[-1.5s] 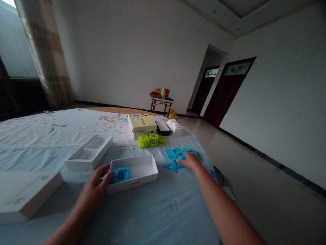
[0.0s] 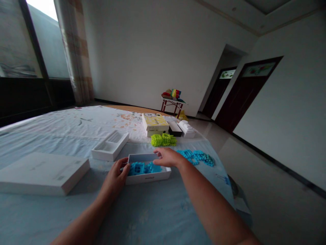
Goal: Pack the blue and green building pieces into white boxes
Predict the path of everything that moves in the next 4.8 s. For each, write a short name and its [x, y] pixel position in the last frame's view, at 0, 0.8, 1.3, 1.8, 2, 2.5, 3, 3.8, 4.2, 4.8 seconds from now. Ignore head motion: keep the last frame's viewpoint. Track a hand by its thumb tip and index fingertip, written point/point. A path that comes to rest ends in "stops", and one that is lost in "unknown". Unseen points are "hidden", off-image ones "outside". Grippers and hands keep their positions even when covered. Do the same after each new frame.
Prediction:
blue square piece with large opening: hidden hidden hidden hidden hidden hidden [196, 154] [184, 150] [154, 165] [150, 167]
right hand: [153, 164]/[153, 154] [149, 175]/[142, 164] [157, 163]/[151, 157] [185, 165]/[188, 157] [187, 163]/[188, 152] [192, 161]/[194, 153] [194, 157]/[197, 148] [182, 152]/[183, 142] [158, 171]/[144, 159] [159, 175]/[146, 158]

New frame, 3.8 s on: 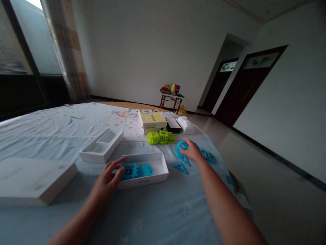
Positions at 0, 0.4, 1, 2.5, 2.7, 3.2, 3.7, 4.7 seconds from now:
blue square piece with large opening: [182, 148] [149, 166] [145, 168] stops
blue square building piece: hidden hidden hidden [186, 148] [181, 147] [179, 150] [182, 152] [158, 165]
right hand: [181, 150]/[182, 139] [154, 173]/[138, 160] [155, 177]/[141, 159] [187, 153]/[185, 144] [185, 152]/[178, 140] [180, 156]/[175, 147] [180, 157]/[178, 148] [159, 162]/[154, 159]

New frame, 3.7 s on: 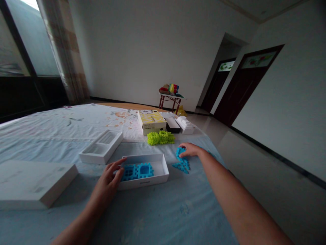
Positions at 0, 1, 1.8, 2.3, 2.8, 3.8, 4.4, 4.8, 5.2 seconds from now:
blue square building piece: [181, 152] [159, 166] [158, 170] stops
teal window building pieces: [209, 156] [209, 156] [209, 156] [203, 150] [189, 155] [196, 159] [193, 158] [194, 156] [172, 154]
right hand: [180, 157]/[177, 149] [159, 163]/[154, 160] [160, 157]/[156, 154] [196, 147]/[201, 145] [184, 159]/[186, 151] [197, 164]/[194, 150] [193, 165]/[190, 151] [194, 161]/[192, 149] [174, 166]/[170, 145]

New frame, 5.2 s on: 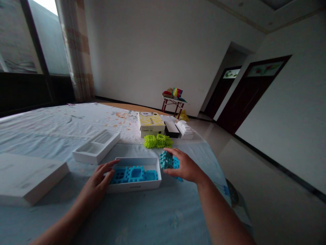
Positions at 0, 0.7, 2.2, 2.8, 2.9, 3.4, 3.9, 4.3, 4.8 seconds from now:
teal window building pieces: [166, 160] [150, 170] [152, 175] stops
stack of blue triangular pieces: hidden hidden [176, 162] [183, 163] [181, 167] [175, 159] [152, 169] [151, 171] [157, 164]
right hand: [167, 173]/[165, 151] [151, 183]/[145, 163] [175, 166]/[177, 157] [183, 170]/[185, 159] [180, 172]/[182, 163] [174, 168]/[173, 151] [156, 181]/[148, 162] [155, 179]/[150, 162] [155, 170]/[153, 160]

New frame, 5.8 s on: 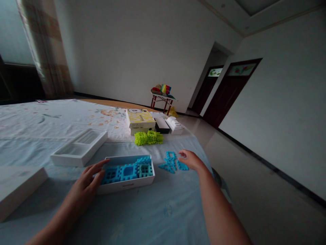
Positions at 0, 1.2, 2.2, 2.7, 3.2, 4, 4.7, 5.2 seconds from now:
blue triangular building pieces: [182, 165] [171, 159] [129, 162] stops
blue triangular building piece: [167, 167] [167, 167] [167, 167] [164, 166] [165, 163] [166, 165] [165, 161] [160, 153]
right hand: [179, 159]/[177, 153] [168, 158]/[169, 155] [134, 155]/[136, 148] [165, 172]/[165, 160] [164, 167]/[163, 163] [169, 165]/[168, 156] [166, 165]/[163, 160] [161, 157]/[160, 153]

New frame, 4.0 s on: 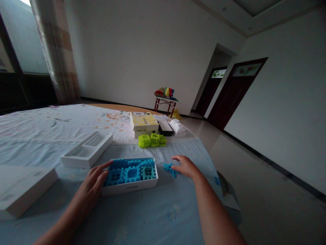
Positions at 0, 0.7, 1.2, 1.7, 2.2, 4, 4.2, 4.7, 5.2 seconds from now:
white box lid: [22, 187] [22, 187] [22, 187] [22, 187] [22, 187] outside [20, 183] [128, 166] [139, 167]
blue triangular building piece: [170, 168] [168, 164] [164, 155] [121, 167] [117, 167] hidden hidden hidden hidden
left hand: [107, 172]/[112, 163] [106, 171]/[112, 163] [106, 172]/[113, 163] [103, 172]/[109, 164] [104, 172]/[111, 165] outside/[21, 171] [40, 183]/[44, 151] [129, 181]/[136, 146] [139, 182]/[144, 150]
right hand: [173, 167]/[171, 159] [170, 168]/[167, 163] [165, 160]/[163, 155] [123, 167]/[119, 161] [147, 155]/[146, 154] [160, 159]/[158, 159] stops

